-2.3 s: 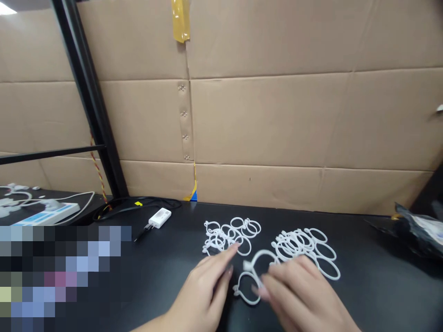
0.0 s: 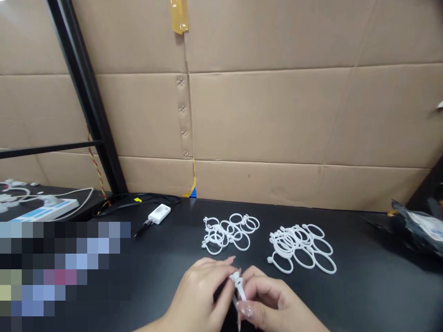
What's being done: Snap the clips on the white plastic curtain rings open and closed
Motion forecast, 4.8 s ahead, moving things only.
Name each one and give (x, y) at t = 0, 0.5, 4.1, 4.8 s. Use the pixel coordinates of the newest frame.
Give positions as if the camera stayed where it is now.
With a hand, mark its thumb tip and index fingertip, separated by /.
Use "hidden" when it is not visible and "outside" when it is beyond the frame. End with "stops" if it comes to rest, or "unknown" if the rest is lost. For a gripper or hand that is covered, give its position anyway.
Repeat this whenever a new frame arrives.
white plastic curtain ring: (239, 293) (238, 293) (239, 314) (238, 288)
left hand: (231, 278)/(245, 278) (231, 280)/(247, 278) (239, 292)/(251, 293) (232, 278)/(248, 284)
right hand: (243, 309)/(248, 315) (242, 286)/(250, 323) unknown

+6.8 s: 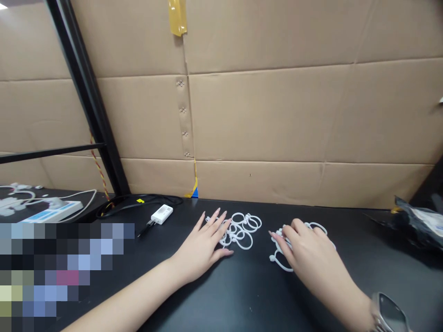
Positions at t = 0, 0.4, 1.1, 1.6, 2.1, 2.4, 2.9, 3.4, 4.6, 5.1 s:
white plastic curtain ring: hidden hidden (226, 241) (243, 280) (252, 268) (250, 285) (245, 278) (243, 278) (242, 284) (243, 290)
left hand: (230, 251)/(235, 221) (226, 245)/(229, 228) (224, 231)/(232, 235) (244, 261)/(252, 275) (245, 269)/(248, 244) (251, 275)/(260, 275) (240, 266)/(248, 271) (236, 266)/(248, 271) (232, 274)/(244, 284) (235, 279)/(246, 290)
right hand: (279, 232)/(285, 242) (270, 242)/(276, 255) (267, 260)/(254, 242) (276, 290)/(249, 289) (256, 267)/(261, 285) (252, 287)/(256, 305) (251, 286)/(254, 298) (249, 285)/(250, 296) (251, 278)/(265, 308) (247, 283)/(267, 320)

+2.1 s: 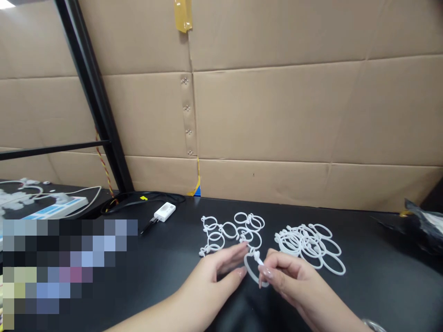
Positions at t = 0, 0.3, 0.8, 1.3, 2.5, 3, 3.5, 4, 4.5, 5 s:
white plastic curtain ring: (255, 268) (253, 285) (249, 278) (246, 278) (245, 284) (246, 290) (248, 297) (245, 278) (296, 230) hidden
left hand: (248, 270)/(251, 244) (254, 276)/(263, 276) (243, 266)/(251, 271) (239, 266)/(251, 272) (234, 273)/(247, 284) (238, 279)/(249, 290) (239, 286)/(254, 297) (235, 271)/(246, 279) (231, 260)/(221, 225) (222, 245)/(219, 236)
right hand: (259, 267)/(264, 286) (256, 288)/(260, 306) (255, 287)/(258, 299) (252, 286)/(253, 297) (255, 279)/(268, 310) (251, 283)/(271, 321) (249, 284)/(272, 328) (253, 281)/(251, 305) (295, 229)/(301, 239) (284, 240)/(285, 245)

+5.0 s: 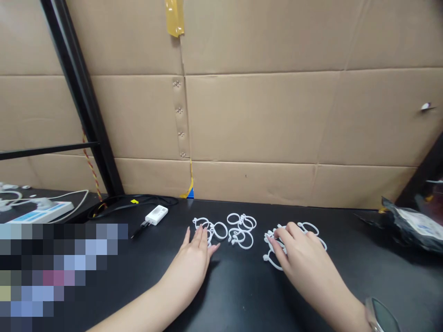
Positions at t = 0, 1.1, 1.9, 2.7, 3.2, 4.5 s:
white plastic curtain ring: hidden (223, 237) (250, 253) (242, 278) (226, 276) (244, 297)
white plastic curtain ring: hidden (218, 238) (222, 258) (203, 254) stops
left hand: (215, 246)/(212, 237) (218, 242)/(228, 238) (223, 240)/(234, 251) (231, 246)/(247, 261) (232, 254)/(235, 253) (228, 263)/(239, 267)
right hand: (274, 238)/(275, 243) (252, 268)/(244, 256) (256, 244)/(258, 267) (242, 300)/(243, 313) (246, 310)/(254, 257) (234, 315)/(231, 284)

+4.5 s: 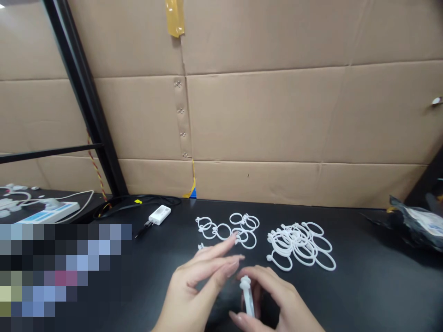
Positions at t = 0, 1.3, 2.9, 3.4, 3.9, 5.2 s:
white plastic curtain ring: (248, 298) (262, 262) hidden hidden (307, 236) (252, 283)
left hand: (230, 263)/(242, 268) (210, 227)/(223, 222) unknown
right hand: (237, 315)/(235, 284) (254, 249)/(244, 270) unknown

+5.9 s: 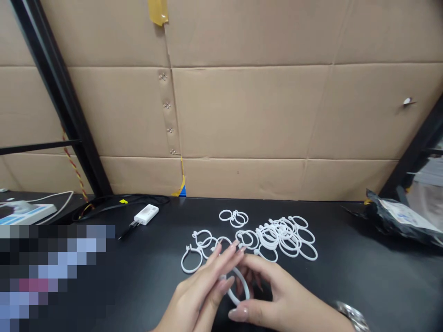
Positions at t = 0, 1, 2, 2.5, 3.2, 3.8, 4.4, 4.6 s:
white plastic curtain ring: (237, 286) (243, 313) (250, 308) (243, 314) (260, 255) hidden hidden hidden
white plastic curtain ring: (224, 246) (224, 246) (224, 246) (224, 246) (224, 246) (224, 246) (221, 258) (222, 262)
left hand: (225, 283)/(238, 248) (235, 304)/(234, 248) (236, 304)/(240, 249) (235, 303)/(236, 246) (218, 249)/(205, 219) (218, 255)/(214, 224) (225, 265)/(236, 240) (226, 269)/(235, 236)
right hand: (232, 317)/(226, 279) (243, 311)/(246, 325) unknown

